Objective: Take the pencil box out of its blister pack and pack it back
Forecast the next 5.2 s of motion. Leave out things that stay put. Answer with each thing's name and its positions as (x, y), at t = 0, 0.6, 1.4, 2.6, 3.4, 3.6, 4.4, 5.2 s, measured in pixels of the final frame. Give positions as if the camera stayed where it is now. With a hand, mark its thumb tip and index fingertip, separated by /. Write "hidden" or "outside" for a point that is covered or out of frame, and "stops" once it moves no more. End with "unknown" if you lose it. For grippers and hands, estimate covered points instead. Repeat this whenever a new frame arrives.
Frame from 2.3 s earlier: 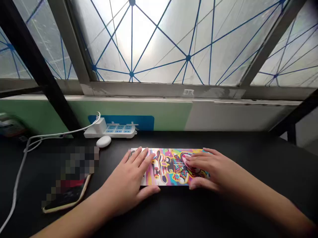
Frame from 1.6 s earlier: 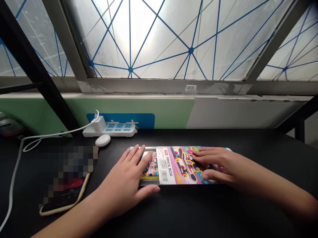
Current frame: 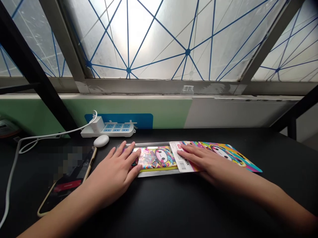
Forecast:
colorful printed backing card: (215, 156) (240, 146) (163, 189) (163, 190) (160, 191) stops
clear plastic blister tray: (157, 159) (146, 148) (158, 151) (157, 153) (158, 152) (154, 150) (156, 151) (153, 148)
green cartoon pencil box: (155, 158) (146, 148) (155, 151) stops
left hand: (141, 166)/(140, 152) (134, 156)/(130, 142) (136, 156)/(140, 146) (137, 157)/(137, 147) (137, 157)/(136, 145) (138, 158)/(136, 145) (142, 172)/(138, 147) (139, 151)/(135, 139)
right hand: (197, 167)/(179, 153) (218, 147)/(193, 134) (134, 228)/(125, 192) (138, 227)/(127, 195) (148, 194)/(139, 184) (166, 147)/(169, 152) (172, 158)/(169, 142) (171, 157)/(172, 142)

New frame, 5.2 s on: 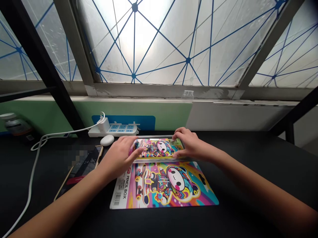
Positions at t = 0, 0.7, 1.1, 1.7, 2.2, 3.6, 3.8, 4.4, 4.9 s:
green cartoon pencil box: (158, 149) (158, 144) (170, 179) (167, 186) (175, 189) (173, 186) (168, 188) (166, 187) (168, 186)
left hand: (143, 149)/(139, 138) (139, 149)/(141, 139) (145, 187)/(155, 179) (136, 204)/(139, 166) (135, 215)/(124, 154) (136, 208)/(137, 163) (136, 212)/(138, 164) (136, 211)/(133, 154) (130, 202)/(137, 163)
right hand: (173, 156)/(174, 142) (183, 145)/(179, 139) (206, 188)/(199, 182) (203, 204)/(191, 178) (202, 156)/(195, 160) (197, 176)/(194, 169) (185, 183)/(180, 169) (164, 173)/(168, 165) outside/(201, 207)

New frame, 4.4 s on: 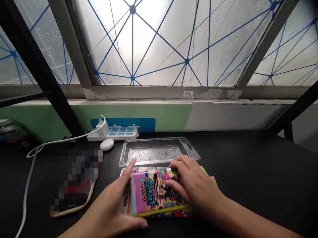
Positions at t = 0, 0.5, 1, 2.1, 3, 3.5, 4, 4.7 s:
colorful printed backing card: (168, 189) (168, 189) (168, 189) (168, 189) (168, 189) (168, 189) (163, 191) (169, 206)
green cartoon pencil box: (170, 193) (173, 189) (176, 192) (177, 196) (166, 143) (160, 147) (156, 152) (156, 152)
left hand: (140, 220)/(134, 159) (133, 211)/(138, 168) (134, 219)/(135, 169) (136, 221)/(135, 167) (143, 148)/(137, 137) (150, 163)/(147, 145) (150, 161)/(145, 150) (145, 155)/(144, 149)
right hand: (167, 178)/(171, 170) outside/(208, 213) outside/(208, 170) (211, 204)/(201, 169) (180, 156)/(178, 144) (182, 162)/(177, 151) (171, 199)/(165, 172) (176, 187)/(179, 179)

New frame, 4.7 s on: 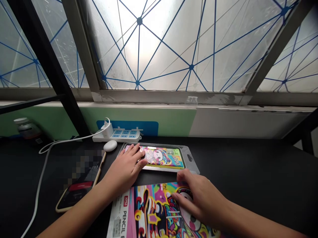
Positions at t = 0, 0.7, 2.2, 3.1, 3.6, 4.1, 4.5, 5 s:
colorful printed backing card: (166, 213) (211, 169) (211, 175) (196, 180) (175, 180) (175, 180) (174, 178) (170, 192)
clear plastic blister tray: (158, 158) (155, 160) (160, 168) (154, 178) (162, 174) (169, 171) (174, 169) (167, 174)
green cartoon pencil box: (155, 157) (155, 157) (155, 157) (155, 157) (161, 162) (167, 166) (171, 169) (166, 173)
left hand: (146, 159)/(146, 152) (145, 162)/(147, 153) (157, 180)/(155, 161) (119, 146)/(135, 142) (136, 148)/(138, 145) (149, 168)/(148, 150) (142, 169)/(145, 173) (151, 185)/(150, 158)
right hand: (175, 194)/(178, 186) (202, 154)/(209, 160) (190, 158)/(193, 161) (178, 177)/(175, 161) (166, 172)/(166, 157) (193, 171)/(199, 164) (201, 177)/(202, 175) (197, 197)/(181, 168)

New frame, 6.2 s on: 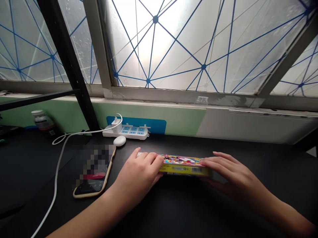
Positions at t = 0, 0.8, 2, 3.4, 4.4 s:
colorful printed backing card: (179, 160) (177, 168) (218, 173) (232, 219) (179, 191)
clear plastic blister tray: (179, 170) hidden (167, 167) (169, 159) (167, 159)
green cartoon pencil box: (179, 170) hidden (166, 165) (166, 165) (165, 160)
left hand: (157, 171)/(161, 162) (170, 186)/(163, 155) (171, 186)/(162, 155) (157, 160)/(156, 149) (164, 180)/(160, 151)
right hand: (207, 176)/(199, 165) (201, 200)/(186, 167) (198, 200)/(186, 163) (194, 226)/(169, 204) (180, 158)/(177, 153)

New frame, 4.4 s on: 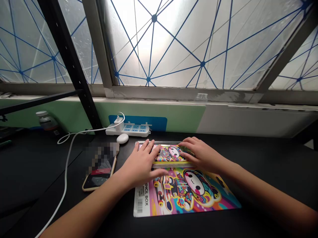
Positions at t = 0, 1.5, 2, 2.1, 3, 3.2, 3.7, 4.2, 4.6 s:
green cartoon pencil box: (168, 154) (198, 219) (195, 214) (196, 214) (196, 209) (197, 222) (190, 211) (184, 216) (195, 233)
left hand: (167, 173)/(162, 147) (157, 195)/(166, 189) (144, 211)/(145, 177) (144, 208)/(144, 174) (143, 212)/(144, 185) (144, 210)/(145, 187) (140, 197)/(143, 184) (146, 208)/(138, 168) (140, 201)/(140, 170)
right hand: (181, 153)/(178, 148) (229, 213)/(216, 202) (220, 232)/(208, 191) (222, 235)/(209, 192) (265, 214)/(230, 199) outside/(229, 207) (217, 193)/(217, 184) (173, 183)/(172, 182) (179, 176)/(176, 181)

